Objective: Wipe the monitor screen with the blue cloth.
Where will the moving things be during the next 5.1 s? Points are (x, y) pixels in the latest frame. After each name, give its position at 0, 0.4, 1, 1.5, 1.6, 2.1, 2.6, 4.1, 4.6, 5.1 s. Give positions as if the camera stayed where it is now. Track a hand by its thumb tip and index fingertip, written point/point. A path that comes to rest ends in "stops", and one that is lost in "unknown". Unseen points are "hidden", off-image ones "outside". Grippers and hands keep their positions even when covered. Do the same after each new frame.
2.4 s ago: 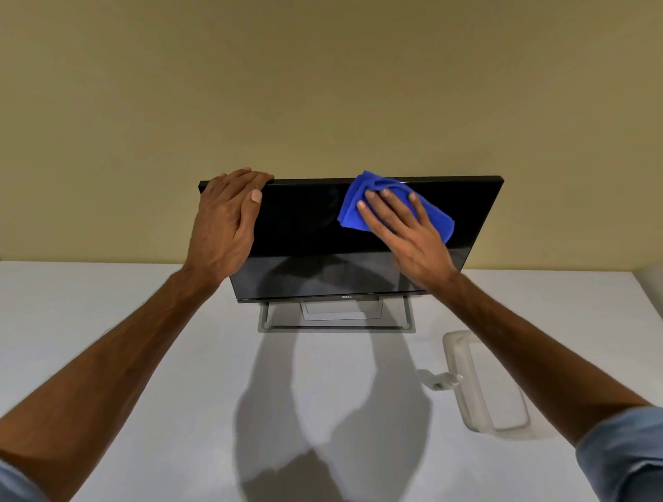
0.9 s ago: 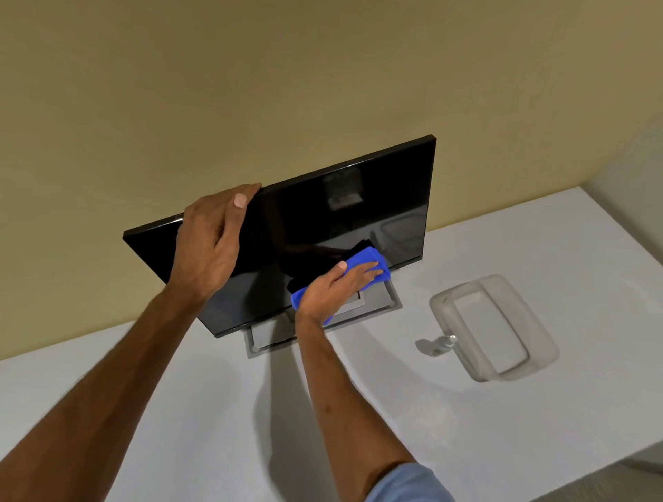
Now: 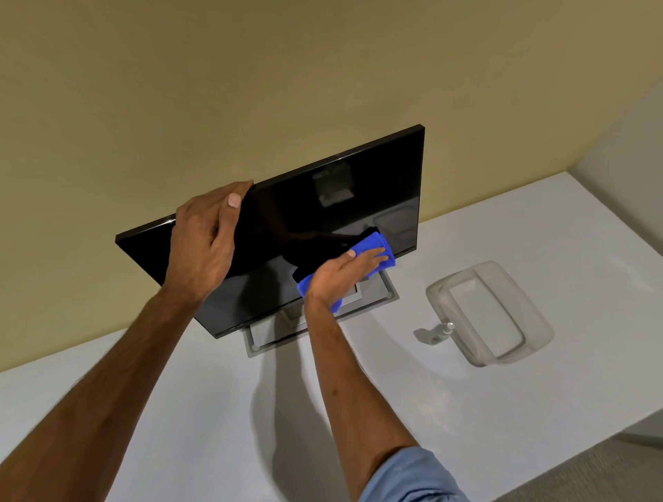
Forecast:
blue cloth: (348, 269) (363, 187) (366, 233) (373, 229) (372, 251) (388, 171) (383, 242) hidden (342, 285) (288, 312)
left hand: (229, 191)/(246, 181) (229, 190)/(244, 180) (230, 192)/(246, 183) (229, 191)/(246, 181) (229, 193)/(246, 183) (227, 190)/(246, 181) (225, 192)/(244, 182) (234, 197)/(248, 180) (234, 205)/(247, 180) (230, 199)/(248, 175)
right hand: (352, 253)/(380, 250) (346, 193)/(373, 162) (364, 218)/(396, 212) (361, 227)/(392, 202) (366, 248)/(395, 233) (376, 168)/(411, 141) (375, 227)/(402, 205) unknown

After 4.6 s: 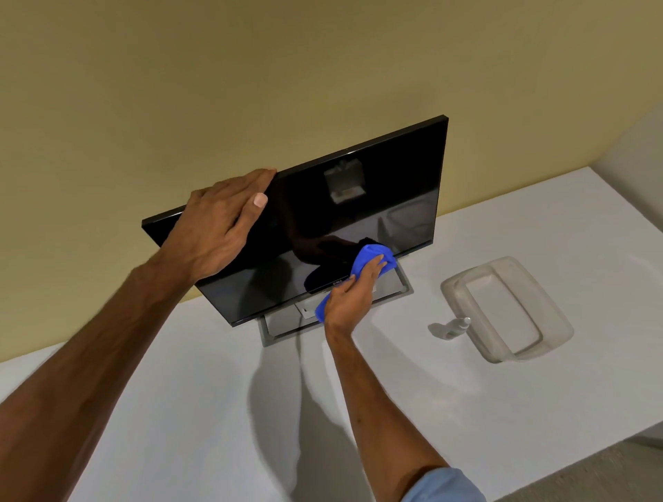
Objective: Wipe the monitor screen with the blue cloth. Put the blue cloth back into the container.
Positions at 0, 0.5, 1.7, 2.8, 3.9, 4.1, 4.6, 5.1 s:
blue cloth: (359, 277) (305, 303) (253, 379) (527, 296) (498, 312) (498, 312) (513, 313) (515, 312)
left hand: (261, 193)/(272, 170) (256, 187)/(273, 164) (260, 197)/(267, 168) (488, 275)/(473, 265) (489, 315)/(470, 283) (485, 319)/(474, 280) (501, 290)/(487, 255) (441, 339)/(416, 310)
right hand: (352, 278)/(380, 258) (301, 307)/(323, 282) (257, 373)/(244, 328) (504, 287)/(493, 292) (510, 342)/(503, 340) (516, 346)/(498, 341) (526, 323)/(508, 321) (466, 338)/(460, 311)

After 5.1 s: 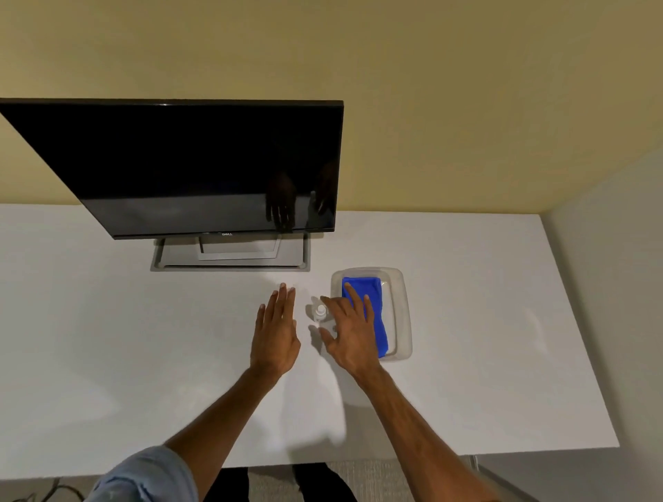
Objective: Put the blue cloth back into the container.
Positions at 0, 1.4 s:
small spray bottle: (319, 312) (395, 305)
left hand: (299, 317)/(290, 285) (310, 329)/(296, 298)
right hand: (315, 323)/(325, 299) (397, 303)/(397, 302)

